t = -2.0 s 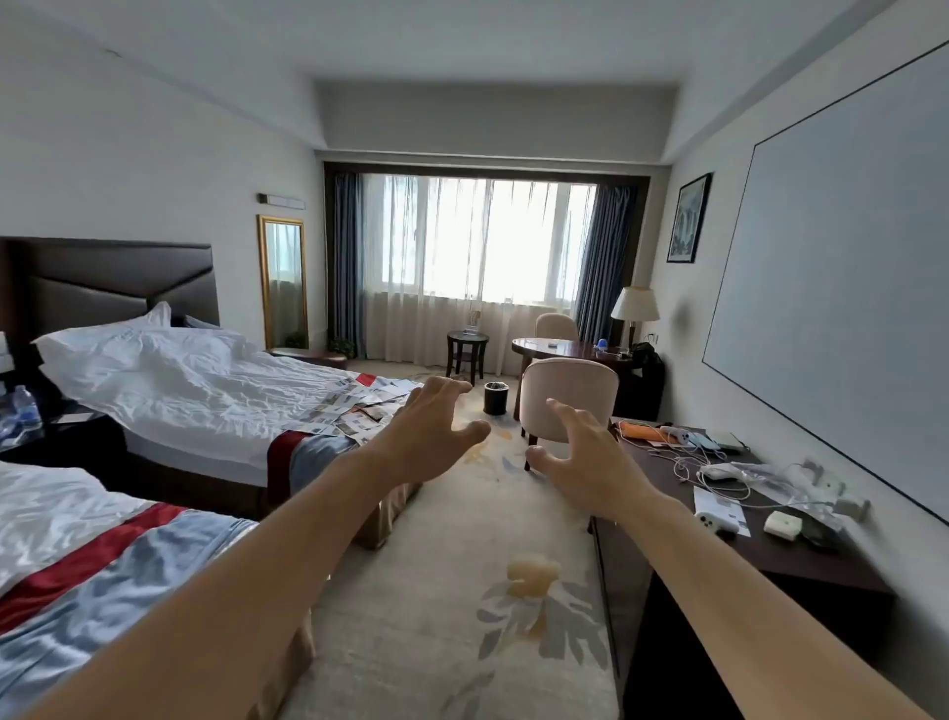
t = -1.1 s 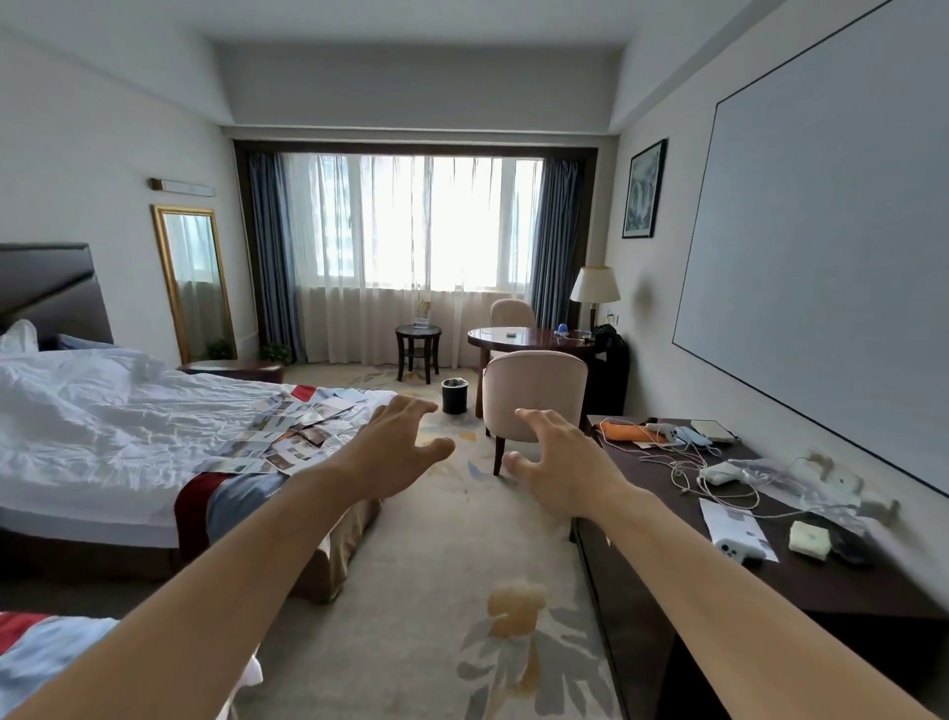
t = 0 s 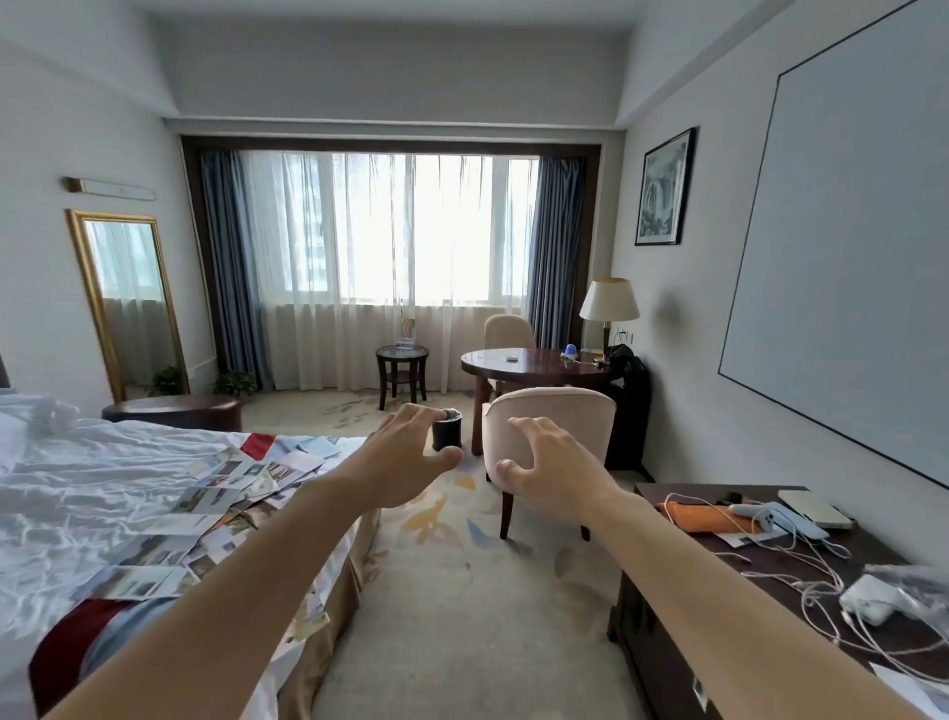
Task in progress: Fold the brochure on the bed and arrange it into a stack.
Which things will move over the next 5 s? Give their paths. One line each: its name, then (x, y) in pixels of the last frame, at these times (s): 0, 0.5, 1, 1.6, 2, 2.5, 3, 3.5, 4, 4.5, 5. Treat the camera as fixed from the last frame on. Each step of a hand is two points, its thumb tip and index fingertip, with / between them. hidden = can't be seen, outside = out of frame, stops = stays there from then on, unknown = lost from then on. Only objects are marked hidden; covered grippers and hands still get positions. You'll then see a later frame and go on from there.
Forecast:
left hand: (460, 447)/(446, 407) (432, 385)/(423, 363) (421, 344)/(414, 330) (417, 321)/(413, 312) (401, 320)/(396, 315) (327, 351)/(319, 351) (273, 390)/(260, 395) (251, 439)/(239, 447) (263, 484)/(250, 482) (282, 492)/(270, 485) (287, 486)/(255, 488)
right hand: (496, 458)/(511, 412) (456, 389)/(467, 365) (438, 353)/(447, 336) (430, 326)/(436, 316) (413, 322)/(415, 314) (339, 355)/(336, 348) (283, 394)/(275, 391) (262, 441)/(253, 442) (271, 475)/(258, 474) (280, 489)/(262, 482) (286, 489)/(273, 485)

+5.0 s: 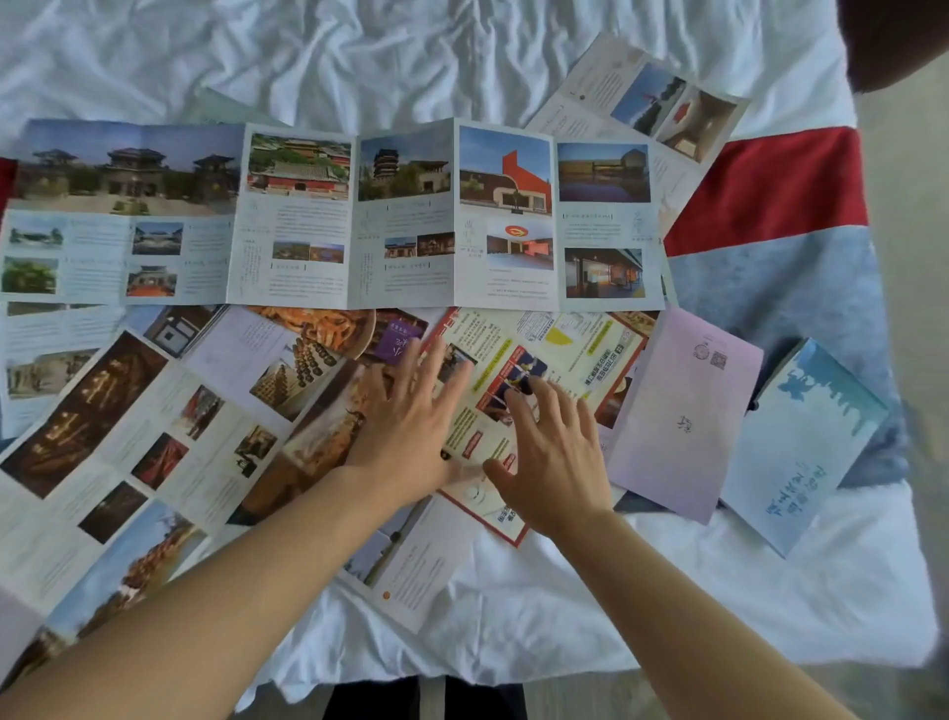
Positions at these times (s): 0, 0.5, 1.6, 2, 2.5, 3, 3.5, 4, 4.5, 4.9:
red fire-safety brochure: (512, 408) (509, 407) (515, 376) (484, 409) (489, 396) (472, 419) (490, 415) (537, 480) (564, 560) (552, 584)
left hand: (489, 462)/(462, 350) (436, 357)/(422, 368) (435, 393)/(444, 375) (415, 398)/(418, 383) (373, 326)/(413, 352) (431, 392)/(434, 382) (431, 369)/(450, 370) (496, 416)/(493, 420) (531, 539)/(540, 514) (521, 597)/(523, 554)
right hand: (483, 459)/(511, 391) (447, 476)/(504, 376) (476, 417)/(519, 350) (464, 428)/(509, 360) (470, 432)/(474, 437) (500, 421)/(522, 373) (542, 400)/(533, 418) (600, 409)/(562, 440) (589, 545)/(589, 516) (571, 586)/(565, 555)

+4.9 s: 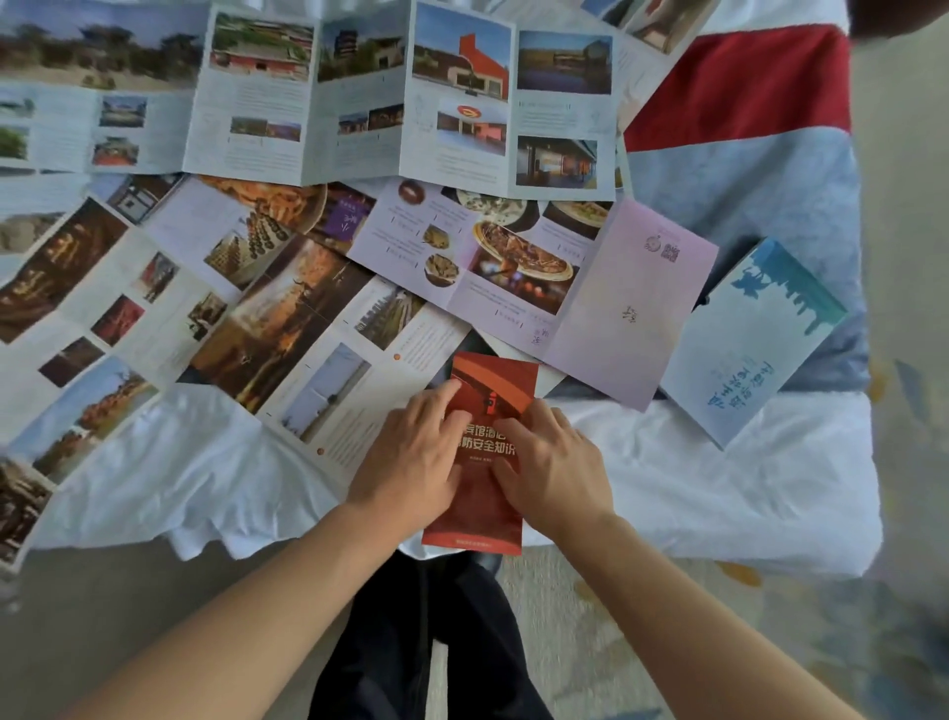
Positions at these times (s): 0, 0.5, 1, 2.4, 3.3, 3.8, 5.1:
red fire-safety brochure: (482, 453) (482, 450) (485, 434) (482, 390) (474, 404) stops
lilac food brochure with crab cover: (526, 275) (526, 275) (526, 275) (526, 275) (526, 275) (429, 173) (334, 235)
left hand: (455, 469)/(459, 430) (487, 486)/(488, 401) (493, 481)/(492, 383) (485, 435)/(493, 342) (349, 302)/(341, 243) (343, 230)/(346, 232) (244, 276)/(248, 298)
right hand: (503, 460)/(501, 433) (489, 466)/(503, 411) (501, 422)/(526, 375) (489, 427)/(511, 348) (394, 303)/(399, 252) (358, 287)/(378, 219) (265, 329)/(284, 301)

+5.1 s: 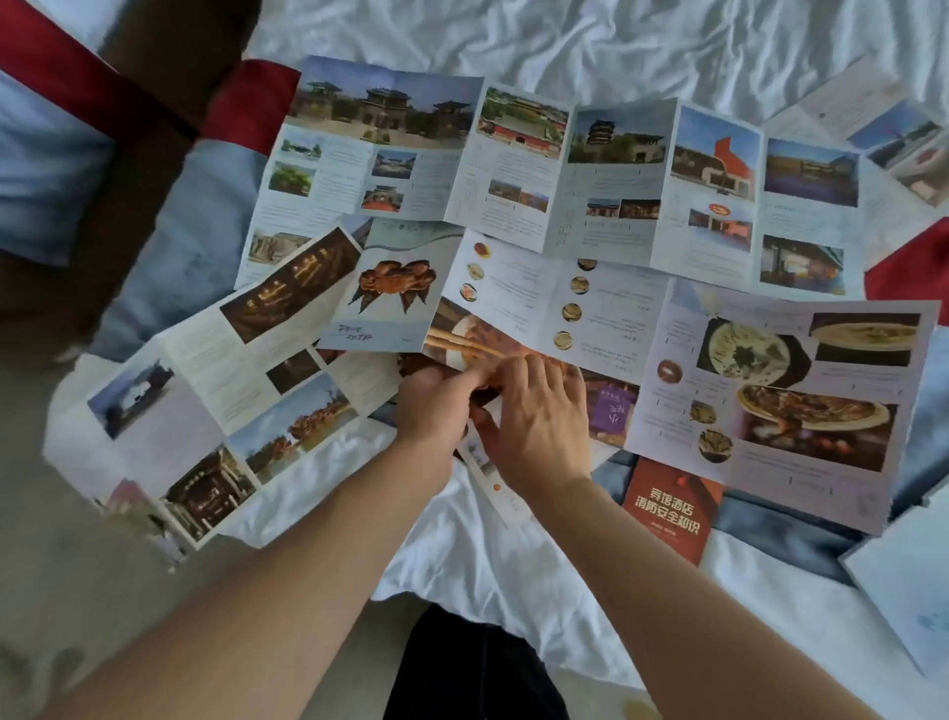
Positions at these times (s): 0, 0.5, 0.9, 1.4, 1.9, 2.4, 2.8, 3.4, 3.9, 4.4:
lilac food brochure with crab cover: (630, 371) (620, 376) (631, 377) (661, 386) (701, 385) (692, 391) (706, 400) (810, 350) (821, 400) (851, 418)
left hand: (491, 358)/(486, 377) (416, 348)/(379, 328) (413, 316)/(403, 303) (512, 369)/(517, 330) (640, 391)/(617, 354) (602, 377)/(574, 330) (643, 381)/(616, 338) (754, 406)/(720, 354) (782, 425)/(750, 376) (840, 444)/(811, 390)
right hand: (484, 404)/(507, 382) (518, 406)/(516, 399) (518, 416)/(518, 409) (512, 447)/(529, 402) (642, 461)/(665, 404) (704, 436)/(719, 383) (701, 406)/(722, 375) (882, 416)/(882, 390) (927, 432)/(929, 425) outside

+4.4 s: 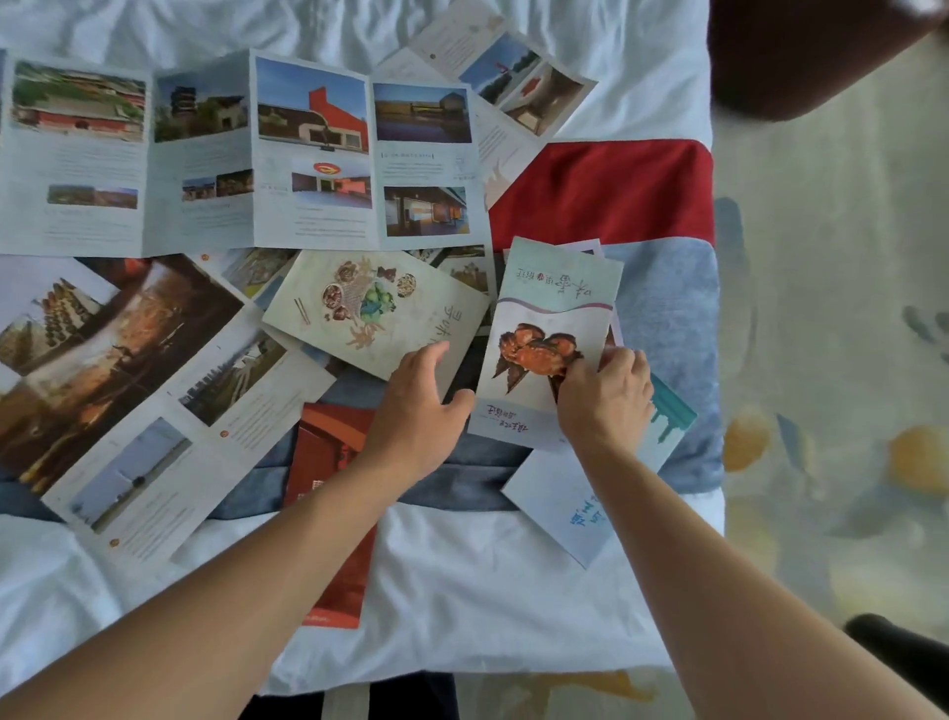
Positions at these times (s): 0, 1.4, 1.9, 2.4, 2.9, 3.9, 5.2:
red fire-safety brochure: (326, 497) (326, 497) (326, 497) (323, 518) (269, 624) hidden hidden
lilac food brochure with crab cover: (546, 344) (477, 415) (434, 333) (410, 505) (312, 545) (305, 542) (235, 544)
peach brochure with red monument cover: (156, 401) (156, 401) (156, 401) (156, 401) (156, 401) (156, 401) (172, 369)
left hand: (465, 386)/(444, 338) (448, 355)/(479, 337) (333, 394)/(339, 368) (309, 475)/(299, 442) (289, 508)/(295, 465) (318, 555)/(334, 483) (28, 427)/(19, 407)
right hand: (588, 364)/(599, 358) (513, 386)/(523, 298) (527, 346)/(513, 323) (477, 507)/(476, 483) (381, 533)/(391, 515) (351, 516)/(350, 465) (215, 472)/(218, 445)

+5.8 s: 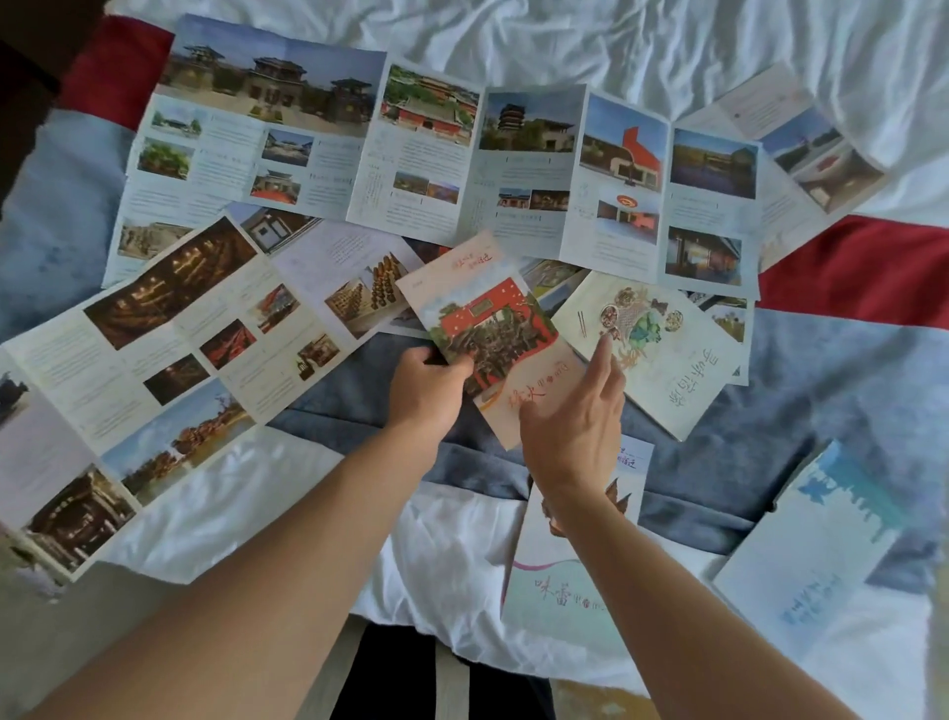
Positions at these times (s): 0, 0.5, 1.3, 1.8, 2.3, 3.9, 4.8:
peach brochure with red monument cover: (492, 338) (453, 330) (400, 328) (462, 317) (423, 327) (315, 350) (364, 338)
left hand: (468, 356)/(463, 359) (419, 357)/(426, 358) (400, 356)/(424, 363) (446, 349)/(433, 352) (411, 352)/(409, 336) (294, 388)/(335, 392) (313, 380)/(319, 346)
right hand: (531, 404)/(606, 337) (457, 434)/(474, 391) (456, 380)/(447, 388) (535, 360)/(544, 321) (493, 326)/(507, 295) (336, 374)/(358, 363) (337, 392)/(346, 378)

